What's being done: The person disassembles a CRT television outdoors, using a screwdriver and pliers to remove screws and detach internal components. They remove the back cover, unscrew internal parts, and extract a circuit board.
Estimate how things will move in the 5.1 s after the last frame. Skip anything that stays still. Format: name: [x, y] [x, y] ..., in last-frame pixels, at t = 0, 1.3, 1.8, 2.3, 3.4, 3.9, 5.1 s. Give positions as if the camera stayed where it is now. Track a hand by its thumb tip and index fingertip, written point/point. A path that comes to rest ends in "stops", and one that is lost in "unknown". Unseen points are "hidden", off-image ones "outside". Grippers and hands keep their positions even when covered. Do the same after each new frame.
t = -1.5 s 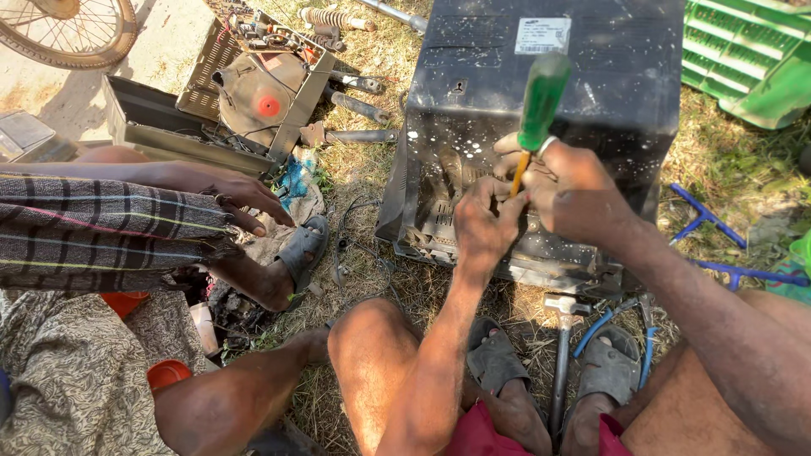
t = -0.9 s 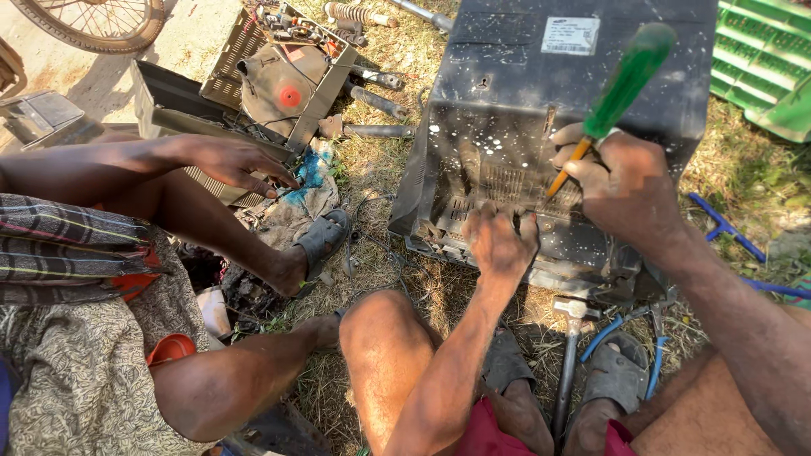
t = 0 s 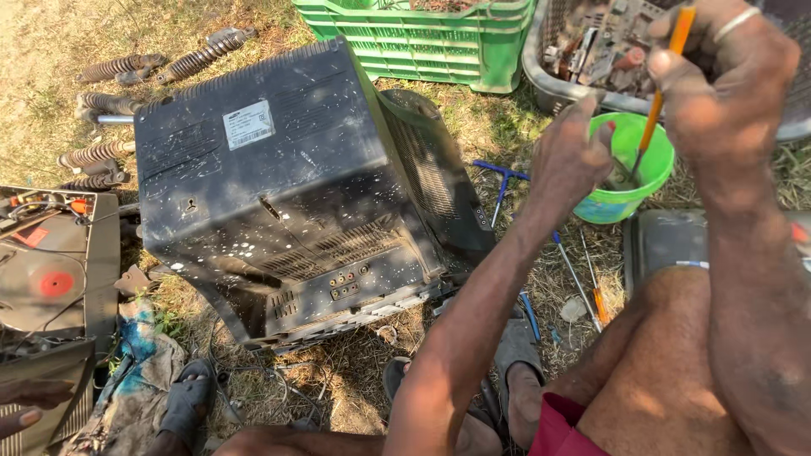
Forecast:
green-handled screwdriver with orange shaft: [669, 66] [520, 223] [511, 223] [488, 230] [476, 210] [491, 209] [486, 216]
left hand: [609, 119]/[596, 85] [496, 252]/[506, 241] [497, 256]/[500, 243] [490, 253]/[487, 253] [483, 219]/[483, 217] [479, 216]/[478, 213] [484, 229]/[482, 225]
right hand: [666, 56]/[657, 39] [533, 173]/[520, 205] [521, 171]/[513, 204] [491, 204]/[494, 229] [472, 170]/[479, 204] [471, 191]/[480, 168] [485, 215]/[475, 196]

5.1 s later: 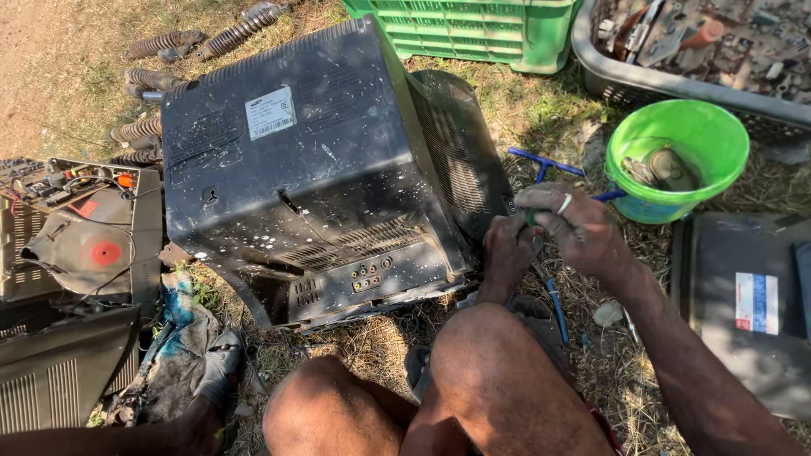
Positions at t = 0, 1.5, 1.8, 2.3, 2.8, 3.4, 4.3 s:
green-handled screwdriver with orange shaft: [532, 217] [534, 214] [543, 208] [534, 211] [543, 207] [519, 220] [510, 237]
left hand: [527, 228]/[525, 223] [532, 229]/[530, 213] [536, 224]/[535, 208] [533, 227]/[534, 219] [538, 229]/[535, 214] [518, 223]/[523, 213] [517, 231]/[522, 222]
right hand: [533, 220]/[523, 199] [532, 223]/[527, 211] [529, 228]/[534, 213] [525, 227]/[527, 216] [541, 222]/[533, 213] [532, 243]/[522, 236] [523, 243]/[525, 247]

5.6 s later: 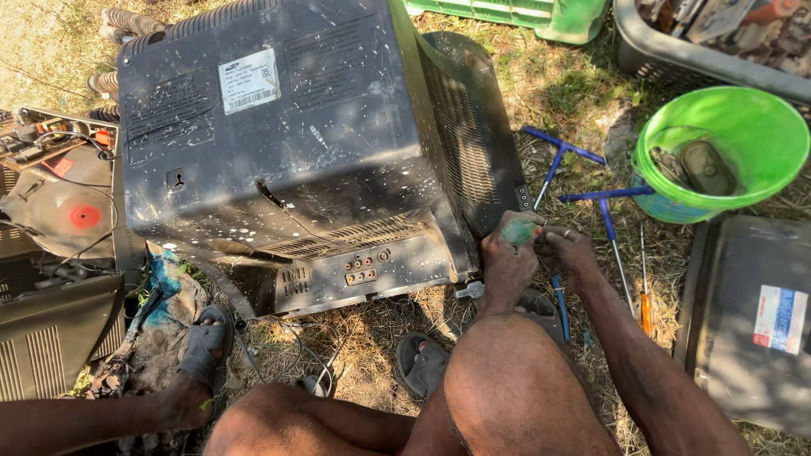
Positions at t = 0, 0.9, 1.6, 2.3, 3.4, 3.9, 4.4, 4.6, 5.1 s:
green-handled screwdriver with orange shaft: [521, 234] [667, 188] [502, 170] hidden [489, 190] [465, 200] [457, 227] [491, 219] [527, 206]
black paint-speckled TV back cover: [310, 146] [310, 146] [310, 146] [336, 139] [304, 153] [299, 145] [268, 165] [313, 157] [294, 202]
CRT television body with picture tube: hidden hidden [365, 293] [384, 261] [384, 248] [388, 238] [373, 256] [408, 235] [378, 260]
left hand: [527, 232]/[536, 220] [598, 209]/[615, 192] [482, 222]/[435, 206] [501, 236]/[422, 209] [83, 406]/[92, 368] [47, 403]/[61, 382] [161, 284]/[161, 279] [241, 260]/[247, 260] [491, 231]/[500, 200]
right hand: [547, 233]/[539, 231] [744, 190]/[703, 163] [435, 160]/[459, 132] outside [473, 66]/[456, 76] [318, 247]/[328, 245] [409, 127]/[409, 137] [451, 149]/[443, 136] [559, 152]/[542, 178]

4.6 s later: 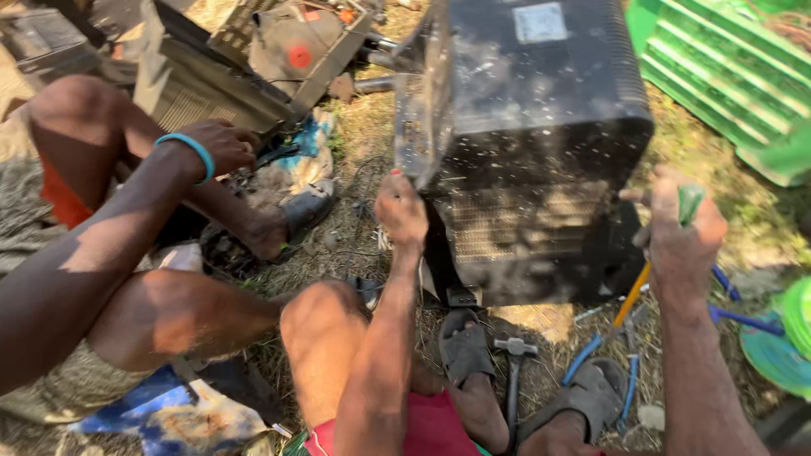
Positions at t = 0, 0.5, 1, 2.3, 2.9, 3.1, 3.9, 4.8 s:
green-handled screwdriver with orange shaft: [653, 263] [673, 280] [674, 281] [660, 253] [630, 184] [621, 122] [596, 242] [573, 176]
black paint-speckled TV back cover: [526, 139] [529, 153] [529, 153] [529, 153] [532, 117] [519, 97] [577, 86] [488, 1]
CRT television body with picture tube: [532, 247] [507, 194] stops
left hand: [410, 178]/[408, 182] [612, 286]/[643, 265] [609, 282]/[644, 274] [500, 240]/[503, 214] [524, 109]/[508, 71] [272, 143]/[276, 135] [234, 164]/[242, 161] [238, 164]/[243, 162]
right hand: [664, 191]/[656, 180] [753, 246]/[712, 263] [740, 241]/[688, 262] [666, 189]/[664, 202] [590, 136]/[645, 100] [576, 84]/[624, 46] [531, 242]/[525, 193] [577, 111]/[570, 126]

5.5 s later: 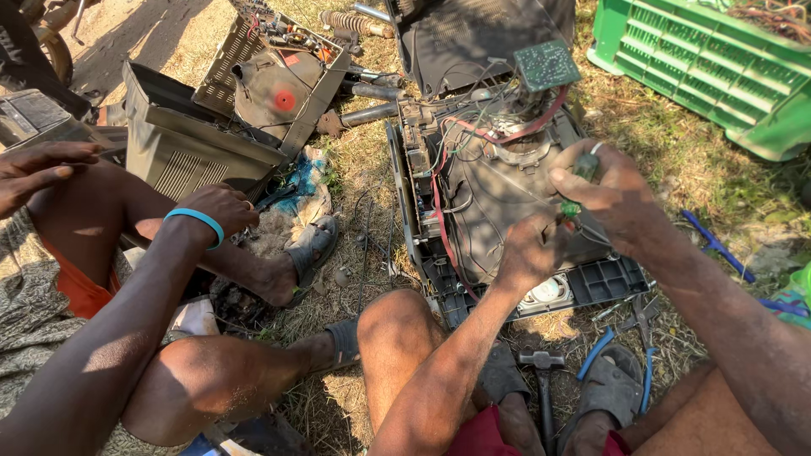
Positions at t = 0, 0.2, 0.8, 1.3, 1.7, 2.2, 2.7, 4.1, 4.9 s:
green-handled screwdriver with orange shaft: [574, 203] [575, 203] [575, 203] [573, 209] [578, 222] [540, 250] [512, 279] [497, 295] [490, 299]
left hand: [235, 224]/[255, 217] [227, 229]/[247, 226] [231, 223]/[249, 217] [229, 219]/[251, 210] [227, 226]/[252, 214] [531, 292]/[534, 276] [488, 312]/[503, 301] [489, 317]/[502, 305] [490, 305]/[480, 300]
right hand: [558, 178]/[561, 172] [561, 177]/[565, 170] [585, 144]/[582, 147] [583, 149]/[575, 164] [603, 149]/[598, 197] [538, 191]/[549, 223] [507, 232]/[510, 253] [488, 253]/[497, 285] [489, 268]/[480, 290]

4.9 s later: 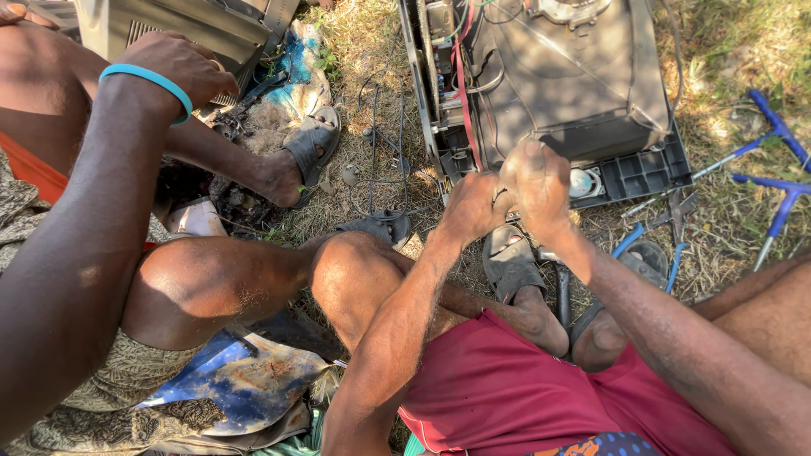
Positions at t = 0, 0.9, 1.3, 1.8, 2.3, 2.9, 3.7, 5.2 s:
green-handled screwdriver with orange shaft: [520, 187] [510, 191] [519, 188] [515, 182] [520, 178] [523, 173] [525, 171] [543, 171]
left hand: [516, 196]/[504, 192] [500, 198]/[504, 192] [511, 197]/[520, 179] [513, 190]/[509, 180] [529, 188]/[518, 187] [526, 189]/[508, 195] [526, 191]/[515, 184] [509, 216]/[505, 210]
right hand: [526, 147]/[510, 176] [508, 156]/[497, 171] [518, 145]/[512, 166] [520, 143]/[512, 168] [532, 148]/[514, 167] [526, 180]/[508, 167] [522, 182]/[516, 151] [535, 177]/[537, 162]

